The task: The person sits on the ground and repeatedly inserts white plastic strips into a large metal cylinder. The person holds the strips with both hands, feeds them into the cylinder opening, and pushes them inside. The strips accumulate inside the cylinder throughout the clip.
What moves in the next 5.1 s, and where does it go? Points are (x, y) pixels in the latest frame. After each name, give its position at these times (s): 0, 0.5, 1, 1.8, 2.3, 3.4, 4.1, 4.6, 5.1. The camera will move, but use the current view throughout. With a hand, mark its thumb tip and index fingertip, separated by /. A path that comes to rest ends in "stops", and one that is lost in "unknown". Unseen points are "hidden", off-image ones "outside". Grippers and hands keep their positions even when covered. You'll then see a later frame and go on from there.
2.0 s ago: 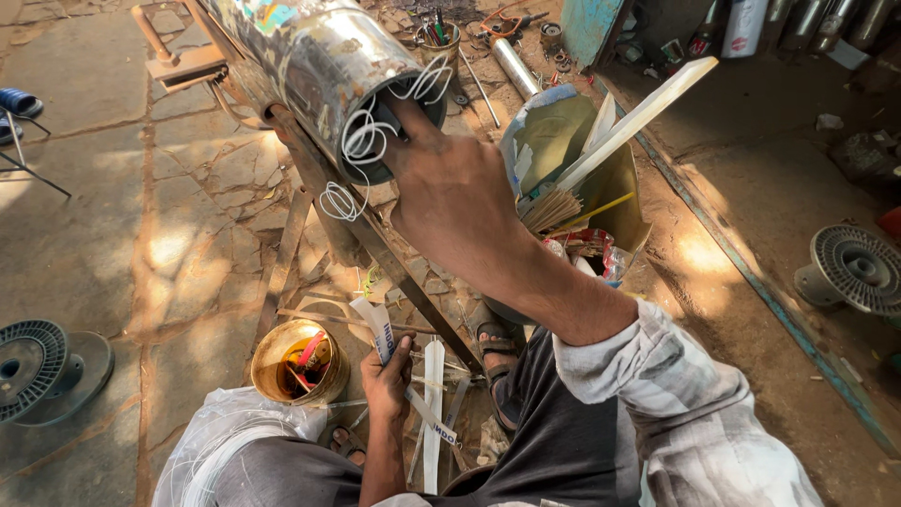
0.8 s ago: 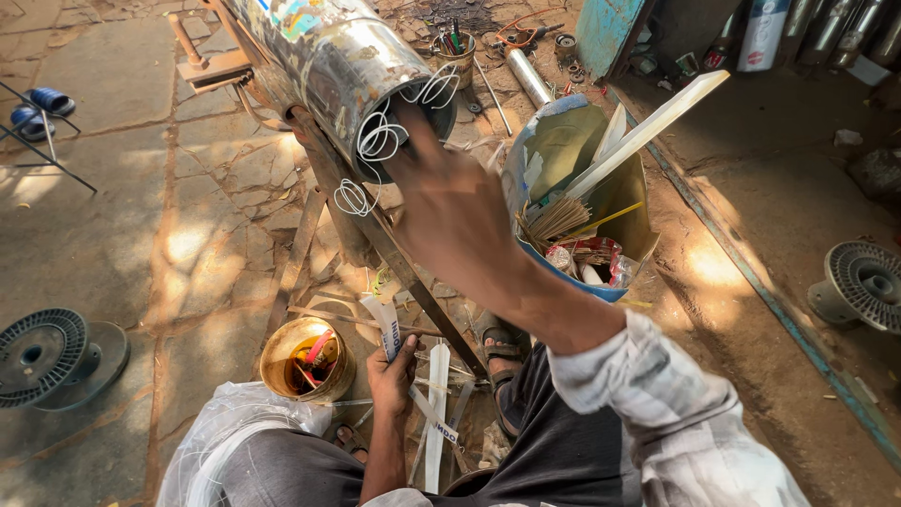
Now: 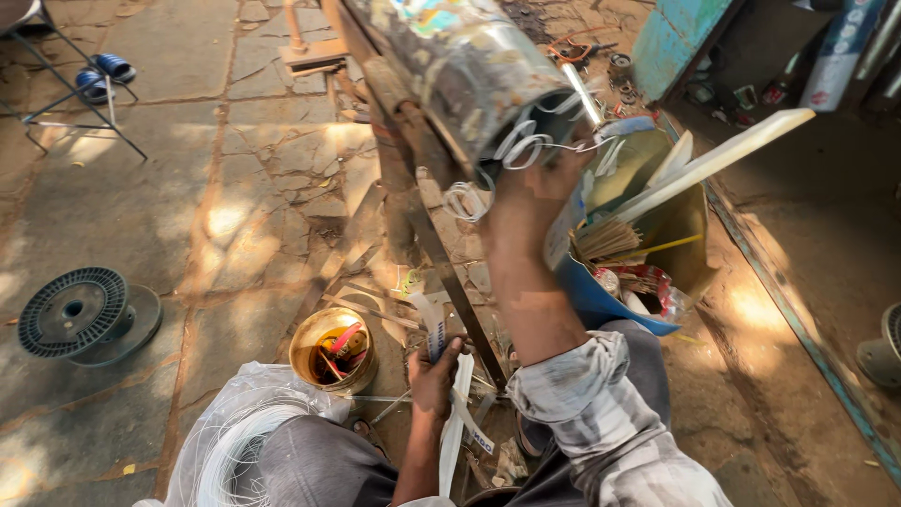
large metal cylinder with white wire windings: (476, 77) (442, 61) (434, 74) (458, 30) (459, 18) (466, 56) (466, 56) (473, 96) (506, 142)
white plastic strip with blue lettering: (442, 369) (434, 374) (449, 369) (494, 61) (499, 49) (410, 99) (416, 360) (424, 355) (424, 344)
left hand: (462, 333)/(466, 330) (452, 330)/(457, 324) (469, 328)/(475, 325) (457, 153)/(471, 17) (446, 131)/(466, 26) (448, 163)/(387, 120) (398, 309)/(427, 305) (412, 307)/(438, 308) (442, 321)/(448, 331)
right hand: (527, 125)/(549, 111) (507, 99)/(534, 47) (494, 91)/(434, 76) (532, 107)/(505, 21) (511, 107)/(511, 52) (580, 230)/(547, 199) (496, 214)/(443, 228) (403, 77)/(428, 68) (452, 296)/(452, 286)

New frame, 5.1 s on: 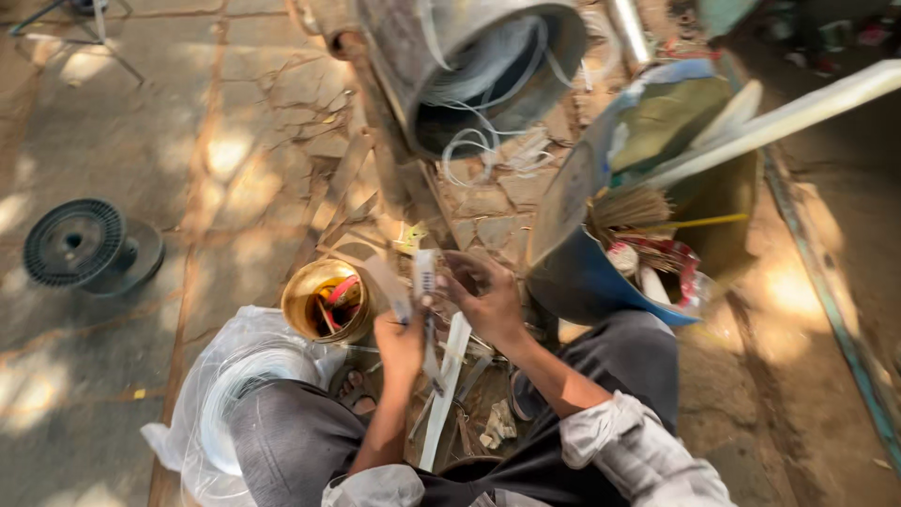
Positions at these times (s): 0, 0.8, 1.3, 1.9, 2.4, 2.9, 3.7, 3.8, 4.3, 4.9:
white plastic strip with blue lettering: (408, 318) (398, 332) (392, 335) (403, 337) (397, 335) (388, 325) (393, 333) (394, 332) (381, 332) (385, 327)
white plastic strip with blue lettering: (425, 276) (433, 314) (431, 310) (430, 308) (430, 313) (423, 310) (424, 322) (424, 322) (535, 221) hidden
left hand: (430, 295)/(436, 305) (428, 313)/(427, 314) (420, 307)/(414, 295) (427, 308)/(432, 310) (420, 308)/(420, 307) (403, 291)/(407, 297) (405, 292)/(412, 299) (403, 292)/(410, 300) (388, 285)/(398, 296) (392, 291)/(401, 293)
right hand: (435, 276)/(438, 263) (440, 316)/(438, 306) (439, 316)/(439, 305) (438, 310)/(435, 305) (434, 314)/(436, 314) (421, 308)/(424, 306) (426, 327)/(408, 304) (426, 334)/(407, 305) (486, 273)/(505, 149) (526, 171)/(514, 104)

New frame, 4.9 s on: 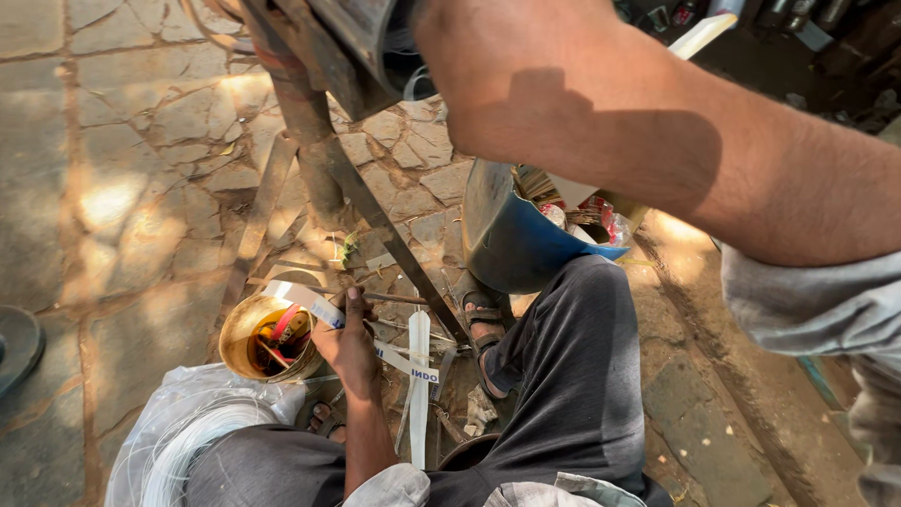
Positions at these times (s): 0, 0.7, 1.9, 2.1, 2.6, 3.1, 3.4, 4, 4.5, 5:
white plastic strip with blue lettering: (352, 330) (356, 329) (359, 330) (359, 328) (361, 326) (360, 328) (361, 326) (359, 330) (376, 331) (382, 315)
white plastic strip with blue lettering: hidden hidden hidden hidden (419, 16) outside (432, 68) (455, 194) (472, 287) (471, 295)
left hand: (351, 290)/(361, 292) (354, 292)/(363, 296) (361, 294)/(368, 299) (361, 291)/(369, 300) (364, 290)/(371, 290) (363, 291)/(369, 291) (364, 290)/(371, 291) (362, 293)/(367, 293) (397, 311)/(400, 293) (421, 288)/(417, 270)
right hand: (475, 114)/(452, 51) (456, 102)/(438, 64) (474, 111)/(418, 46) (474, 113)/(403, 38) (436, 64)/(455, 19) (453, 38)/(471, 36) (452, 46)/(446, 23) (456, 62)/(466, 51) (526, 326)/(524, 299) (514, 336)/(516, 312)

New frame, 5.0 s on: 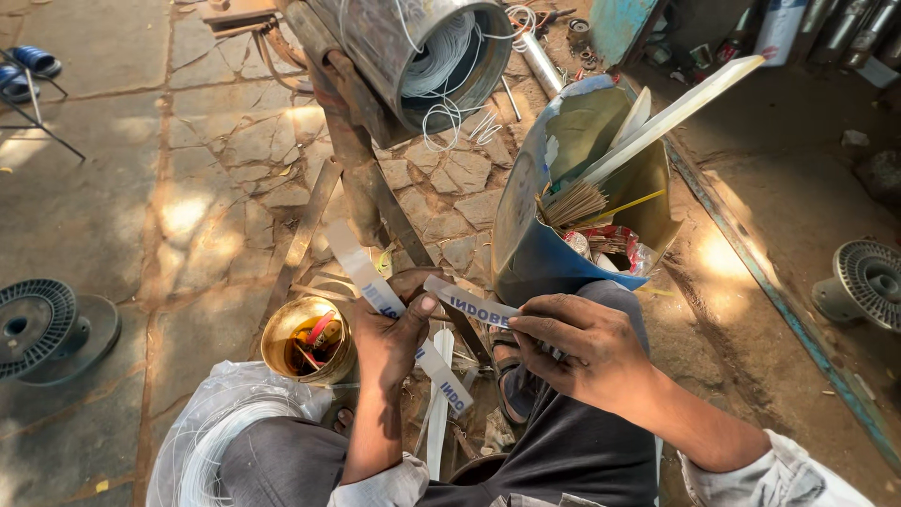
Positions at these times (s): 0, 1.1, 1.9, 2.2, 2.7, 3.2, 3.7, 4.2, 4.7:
white plastic strip with blue lettering: (400, 318) (362, 310) stops
white plastic strip with blue lettering: (479, 306) (511, 182) (553, 159) (564, 153) (572, 142) (581, 129) (459, 161) (434, 66) (435, 64)
left hand: (436, 296)/(434, 281) (374, 278)/(388, 267) (357, 270)/(370, 266) (360, 272)/(371, 271) (360, 272)/(373, 270) stops
right hand: (514, 344)/(517, 321) (469, 167)/(479, 171) (443, 69)/(449, 63) (444, 63)/(450, 63) (457, 89)/(461, 87) (444, 78)/(450, 79) (424, 109)/(474, 79) (451, 93)/(472, 89) (458, 95)/(473, 90)

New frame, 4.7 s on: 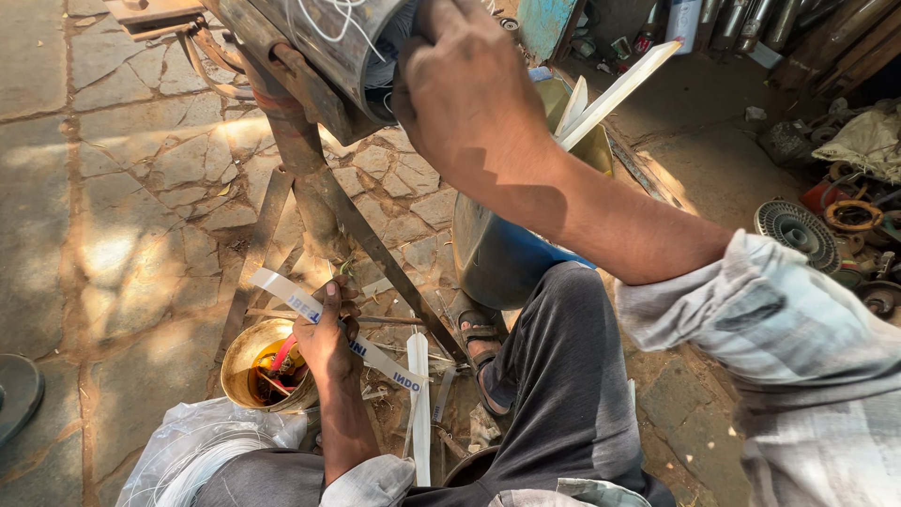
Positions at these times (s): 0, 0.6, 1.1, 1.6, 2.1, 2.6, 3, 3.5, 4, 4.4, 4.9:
right hand: (415, 86)/(430, 79) (434, 98)/(442, 96) (404, 94)/(413, 93) (401, 88)/(419, 95) (407, 95)/(428, 109) (346, 93)/(355, 86) (333, 88)/(347, 85) (449, 107)/(419, 75) (457, 114)/(402, 32) (434, 70)/(437, 63) (418, 57)/(421, 40)

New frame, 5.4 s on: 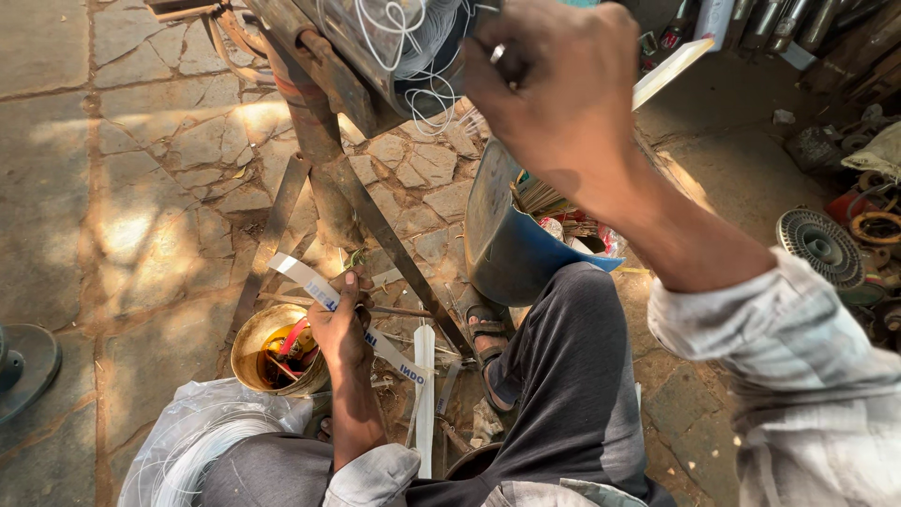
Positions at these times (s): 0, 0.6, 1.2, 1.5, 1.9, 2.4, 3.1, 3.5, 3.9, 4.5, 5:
white plastic strip with blue lettering: (349, 315) (361, 306) (381, 333) (370, 327) (389, 324) (405, 335) (411, 334) (414, 336) (400, 333) (387, 327) (406, 338)
white plastic strip with blue lettering: (496, 54) (533, 159) (423, 285) (408, 287) (425, 294) (421, 290) (424, 296) (426, 300) (423, 305) (440, 287) (440, 310)
left hand: (351, 273)/(359, 269) (379, 277)/(388, 273) (364, 296)/(391, 281) (338, 296)/(367, 279) (394, 286)/(401, 286) (423, 297)/(423, 290) (425, 297)/(426, 299) (427, 297)/(428, 303) (412, 299)/(415, 305) (398, 292)/(401, 296) (427, 304)/(429, 307)
right hand: (468, 48)/(477, 51) (622, 206)/(620, 220) (489, 274)/(493, 284) (477, 281)/(480, 288) (449, 289)/(456, 272) (437, 307)/(435, 290) (438, 302)/(436, 293) (438, 304)/(438, 300) (435, 309)/(436, 307) (455, 301)/(457, 299) (448, 314)/(445, 301)

